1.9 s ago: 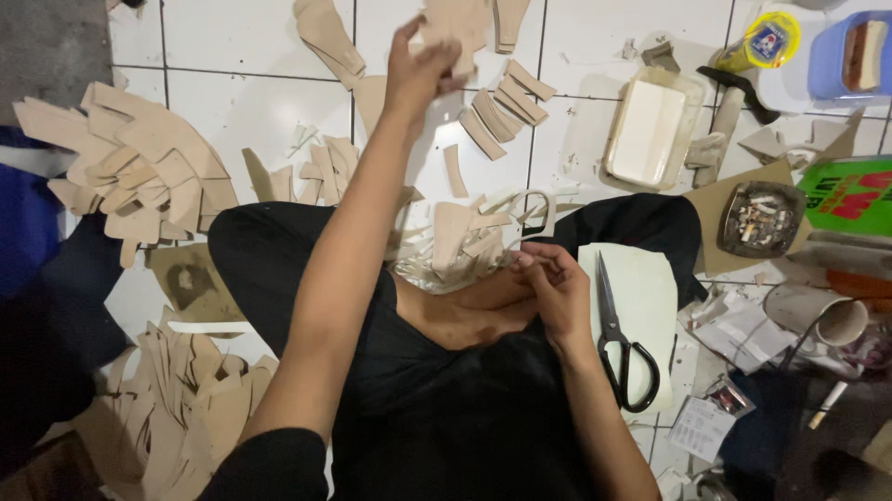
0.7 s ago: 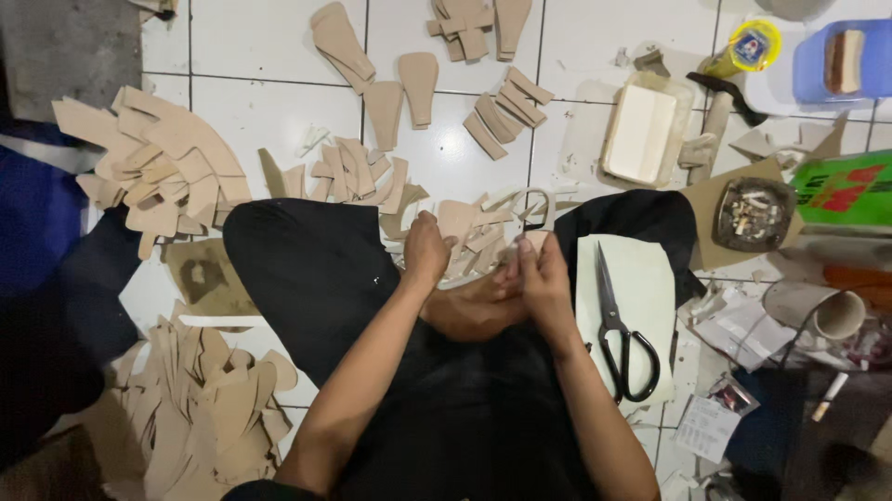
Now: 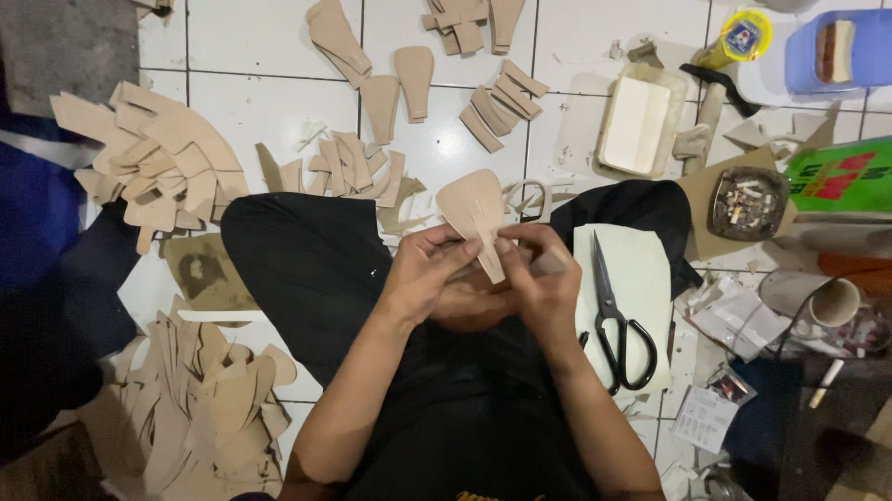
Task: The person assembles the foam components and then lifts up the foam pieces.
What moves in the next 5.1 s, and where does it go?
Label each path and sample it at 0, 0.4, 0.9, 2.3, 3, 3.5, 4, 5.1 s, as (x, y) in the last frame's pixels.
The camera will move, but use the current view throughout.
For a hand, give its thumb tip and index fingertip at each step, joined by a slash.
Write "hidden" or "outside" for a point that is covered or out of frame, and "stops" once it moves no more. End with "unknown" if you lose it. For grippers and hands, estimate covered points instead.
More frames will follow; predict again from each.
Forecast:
beige slotted foam tongue: (477, 220) (483, 225) (490, 241) (478, 240) (483, 238) (482, 240) (502, 239) (488, 247)
narrow beige foam strip: (549, 263) (547, 271) (529, 277) (510, 267) (527, 272) (520, 267) stops
left hand: (485, 241)/(483, 234) (489, 253)/(487, 250) (491, 266)/(488, 242) (492, 254)/(486, 250) (484, 261)/(482, 261) (486, 256)/(490, 244) (485, 258)/(487, 249) (468, 267)/(466, 264)
right hand: (495, 243)/(501, 236) (493, 255)/(502, 252) (502, 272)/(492, 267) (499, 259)/(501, 248) (495, 260)/(500, 251) (488, 264)/(500, 248) (484, 279)/(496, 264) (559, 249)/(508, 255)

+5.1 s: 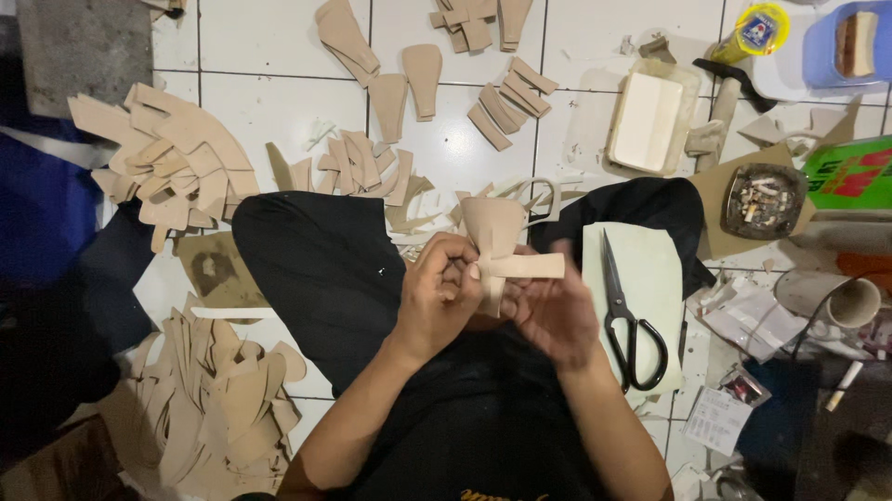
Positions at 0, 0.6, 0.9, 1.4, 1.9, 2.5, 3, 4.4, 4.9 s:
beige slotted foam tongue: (493, 245) (496, 250) (514, 242) (503, 247) (505, 246) (482, 240) (483, 251) (457, 4) (457, 4)
narrow beige foam strip: (521, 266) (517, 266) (525, 266) (518, 268) (508, 268) (482, 261) (488, 267) (461, 11) (461, 11)
left hand: (474, 266)/(472, 263) (464, 269)/(465, 260) (445, 263)/(467, 239) (492, 261)/(466, 283) (477, 258)/(465, 279) (490, 254)/(479, 246) (472, 247)/(471, 258) (446, 169)/(441, 166) (568, 283)/(562, 270)
right hand: (565, 247)/(514, 253) (518, 275)/(521, 272) (528, 272)/(531, 267) (532, 257)/(530, 247) (531, 258)/(524, 253) (505, 264)/(518, 251) (507, 261)/(521, 265) (568, 249)/(582, 225) (562, 285)/(570, 268)

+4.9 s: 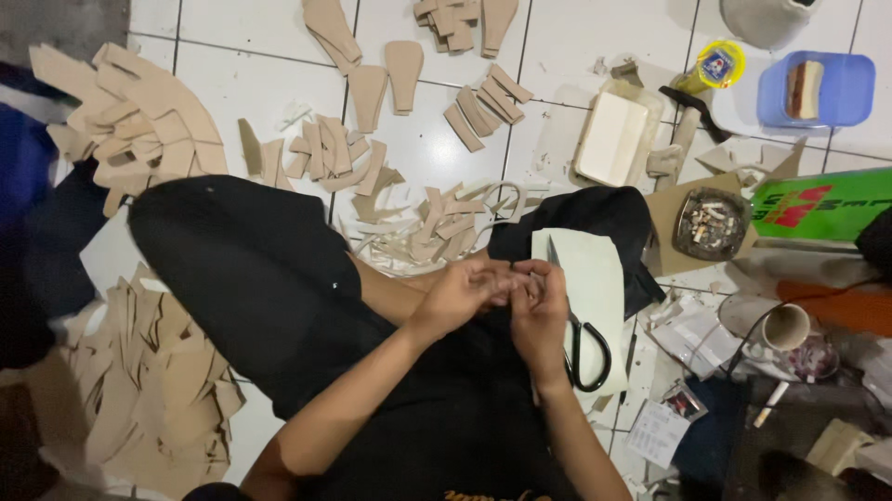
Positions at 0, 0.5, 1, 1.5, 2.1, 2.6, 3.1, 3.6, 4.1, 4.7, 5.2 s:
beige slotted foam tongue: (403, 74) (403, 74) (403, 74) (403, 74) (403, 74) (403, 74) (403, 74) (403, 74) (403, 64) (429, 126) (455, 190)
narrow beige foam strip: (463, 128) (463, 128) (463, 128) (463, 128) (452, 130) (449, 145) (455, 144) (456, 151) (456, 274) (525, 203) (489, 258)
left hand: (520, 282)/(517, 269) (497, 280)/(494, 291) (400, 204)/(401, 215) (391, 190)/(386, 216) (390, 190)/(393, 188) (409, 178)/(413, 173) (425, 165)/(429, 161) (365, 106)/(357, 99) (408, 80)/(383, 70) (420, 129)/(415, 137) (461, 216)/(459, 210)
right hand: (515, 283)/(523, 267) (511, 317)/(503, 294) (581, 294)/(588, 287) (517, 184)/(528, 180) (455, 147)/(463, 138) (455, 154)/(454, 150) (461, 149)/(461, 141) (460, 165)/(464, 160) (455, 275)/(447, 264) (500, 212)/(509, 200) (465, 231)/(475, 214)

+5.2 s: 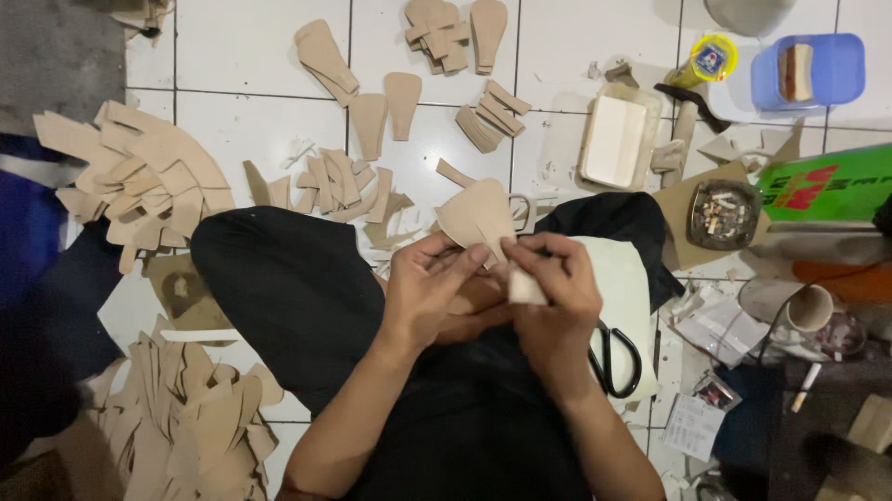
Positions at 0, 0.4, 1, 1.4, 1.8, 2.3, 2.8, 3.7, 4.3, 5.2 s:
beige slotted foam tongue: (479, 220) (496, 251) (484, 252) (476, 249) (479, 244) (486, 227) (487, 222) (516, 237) (489, 252) (501, 252)
narrow beige foam strip: (525, 287) (557, 272) (545, 272) (533, 270) (520, 267) (531, 253) (528, 250) (515, 269) (517, 282) (525, 282)
left hand: (489, 246)/(484, 238) (492, 264)/(486, 277) (497, 272)/(483, 249) (480, 262)/(473, 250) (486, 257)/(478, 245) (488, 240)/(491, 238) (493, 238)/(493, 231) (491, 267)/(500, 257) (478, 282)/(476, 272) (463, 273)/(470, 254)
right hand: (495, 260)/(506, 244) (495, 273)/(510, 267) (496, 271)/(498, 269) (537, 268)/(532, 244) (496, 264)/(503, 251) (515, 242)/(508, 239) (505, 239)/(517, 227) (493, 278)/(509, 263) (503, 301)/(508, 265) (502, 288)/(511, 288)

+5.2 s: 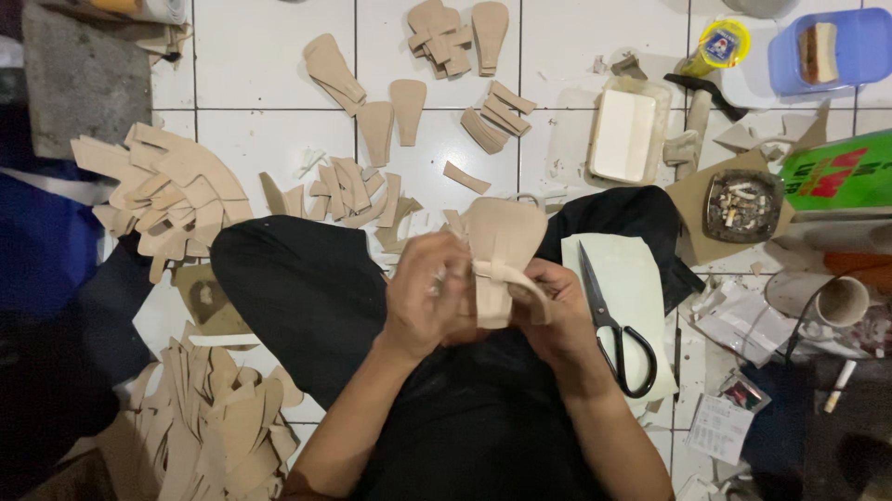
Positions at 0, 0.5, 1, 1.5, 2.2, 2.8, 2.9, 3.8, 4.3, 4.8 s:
beige slotted foam tongue: (500, 252) (489, 249) (479, 246) (482, 251) (483, 252) (485, 253) (478, 255) (471, 269) (463, 255) (426, 154)
narrow beige foam strip: (519, 280) (502, 288) (493, 266) (499, 284) (508, 282) (481, 270) (478, 273) (473, 283) (464, 263) (429, 160)
left hand: (458, 273)/(467, 254) (472, 258)/(464, 254) (476, 256)/(469, 257) (475, 264)/(463, 272) (476, 262)/(464, 273) (473, 278)/(453, 250) (473, 261)/(459, 248) (461, 262)/(461, 272) (487, 269)/(470, 256) (439, 162)/(412, 146)
right hand: (505, 287)/(514, 287) (529, 262)/(516, 272) (501, 269)/(492, 259) (493, 286)/(492, 276) (493, 286)/(499, 280) (501, 272)/(502, 265) (499, 276)/(506, 259) (498, 274)/(509, 277) (483, 271)/(498, 253) (507, 229)/(510, 217)

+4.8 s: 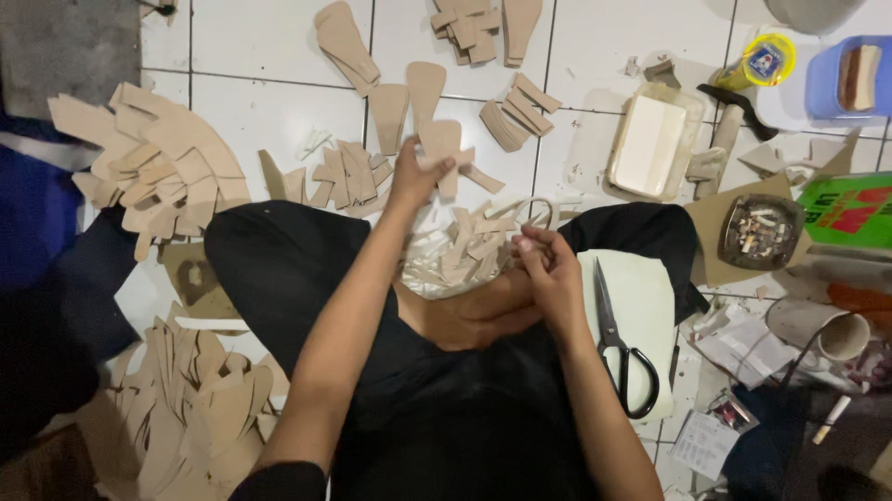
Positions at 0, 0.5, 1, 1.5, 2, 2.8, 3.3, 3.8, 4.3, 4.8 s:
beige slotted foam tongue: (442, 152) (444, 97) stops
narrow beige foam strip: (446, 160) (448, 104) stops
narrow beige foam strip: (482, 178) (482, 178) (482, 178) (476, 172) (512, 268) (544, 292) (523, 305) (541, 314) (525, 299) (517, 297)
beige slotted foam tongue: (387, 114) (386, 111) (387, 103) (422, 207) (471, 229) (485, 284) (486, 283) (499, 295) (508, 297) (508, 296)
left hand: (452, 158)/(424, 138) (429, 120)/(409, 109) (399, 105)/(387, 112) (419, 210)/(432, 207) (477, 239)/(468, 235) (490, 293)/(474, 255) (484, 281)/(481, 263) (498, 287)/(491, 262) (493, 283)/(493, 266) (500, 289)/(497, 270)
right hand: (523, 242)/(525, 228) (506, 265)/(505, 256) (508, 272)/(508, 267) (470, 179)/(482, 166) (487, 253)/(494, 232) (492, 289)/(499, 280) (516, 304)/(514, 298) (513, 288)/(517, 282) (518, 288)/(517, 284) (510, 284)/(514, 288)

